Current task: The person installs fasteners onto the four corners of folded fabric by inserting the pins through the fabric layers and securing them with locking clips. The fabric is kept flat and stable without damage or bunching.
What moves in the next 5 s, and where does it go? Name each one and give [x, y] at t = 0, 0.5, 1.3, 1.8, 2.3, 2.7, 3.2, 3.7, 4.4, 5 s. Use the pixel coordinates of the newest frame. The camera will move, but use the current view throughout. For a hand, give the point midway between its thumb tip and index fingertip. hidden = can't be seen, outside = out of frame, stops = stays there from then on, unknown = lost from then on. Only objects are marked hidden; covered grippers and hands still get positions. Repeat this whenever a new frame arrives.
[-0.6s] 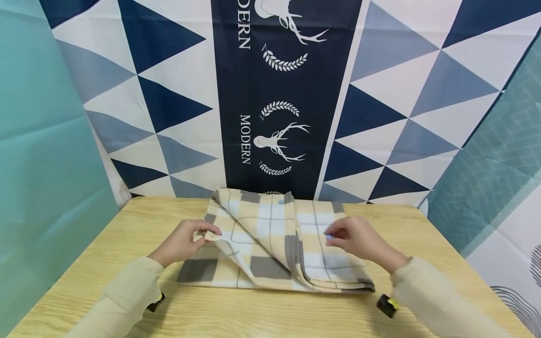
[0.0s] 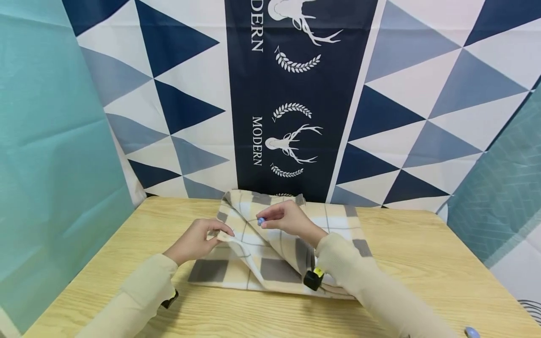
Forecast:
blue round pin fastener: [261, 221] [242, 223] stops
right hand: [268, 222] [249, 222] [247, 223] stops

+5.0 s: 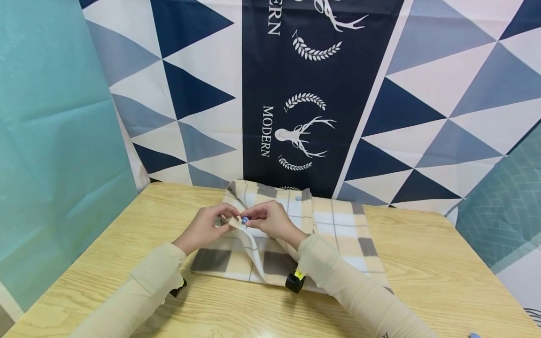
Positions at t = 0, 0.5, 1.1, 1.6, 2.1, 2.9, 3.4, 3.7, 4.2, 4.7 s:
blue round pin fastener: [245, 220] [242, 220] [244, 224] [214, 256] [214, 256] hidden hidden hidden hidden hidden
left hand: [245, 222] [243, 222] [245, 221] [235, 234] [231, 229] [196, 244] [187, 269] [184, 285] [183, 290] [182, 291]
right hand: [251, 220] [250, 220] [255, 230] [246, 244] [233, 270] [246, 237] [267, 211] [283, 201] [304, 195] [313, 205]

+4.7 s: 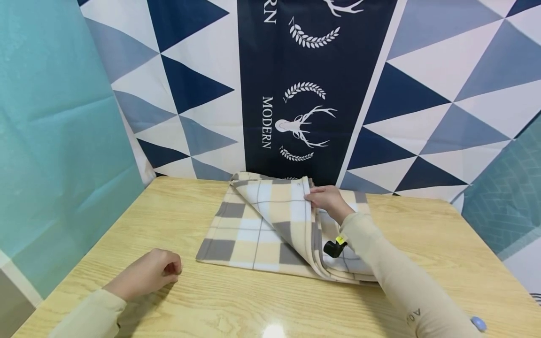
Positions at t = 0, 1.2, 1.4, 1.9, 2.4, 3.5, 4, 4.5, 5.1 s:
beige plaid folded fabric: [292, 230] [294, 229] [294, 229] [295, 230] [296, 230] [304, 226] stops
left hand: [187, 280] [192, 259] [195, 258] [198, 258] [203, 254] [234, 220] [234, 220] [235, 208] [242, 212]
right hand: [315, 196] [255, 238] [239, 262] [233, 263] [225, 241] [242, 208] [243, 209] [241, 208] [239, 212]

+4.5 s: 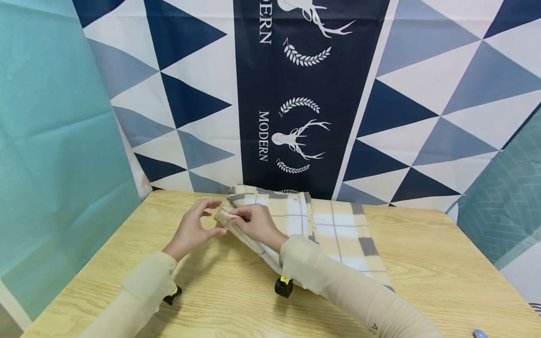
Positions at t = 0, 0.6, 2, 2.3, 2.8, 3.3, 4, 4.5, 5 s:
blue round pin fastener: [480, 334] [480, 334] [480, 334] [480, 334] [480, 334] [480, 334] [480, 334] [480, 334] [460, 315]
left hand: [232, 218] [239, 223] [234, 221] [232, 222] [232, 220] [234, 221] [229, 233] [227, 237] [229, 238]
right hand: [238, 218] [236, 222] [238, 222] [238, 222] [240, 218] [239, 223] [380, 253] unknown

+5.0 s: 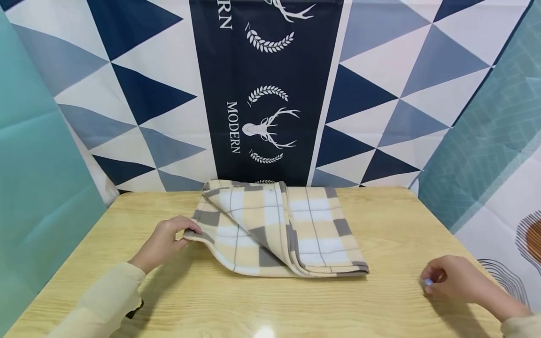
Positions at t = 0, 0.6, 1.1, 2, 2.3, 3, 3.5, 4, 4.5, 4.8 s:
blue round pin fastener: [427, 283] [320, 221] [246, 208] [213, 211] [212, 214] stops
left hand: [205, 236] [207, 235] [211, 229] [212, 223] stops
right hand: [432, 283] [326, 223] [254, 208] [222, 212] stops

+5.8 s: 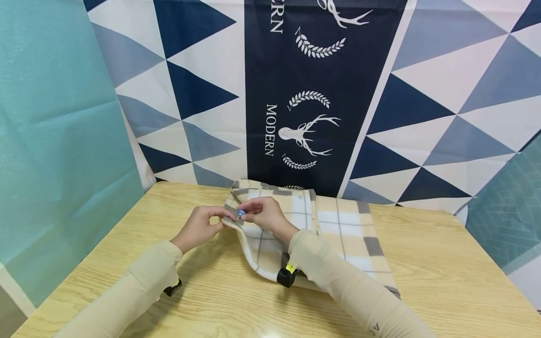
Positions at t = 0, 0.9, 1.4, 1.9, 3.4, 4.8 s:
blue round pin fastener: [241, 213] [241, 214] [240, 213] [238, 216] [217, 248] hidden
left hand: [242, 223] [242, 223] [241, 223] [241, 221] [217, 252] [307, 196]
right hand: [248, 213] [248, 214] [247, 214] [245, 216] [368, 256] [368, 265]

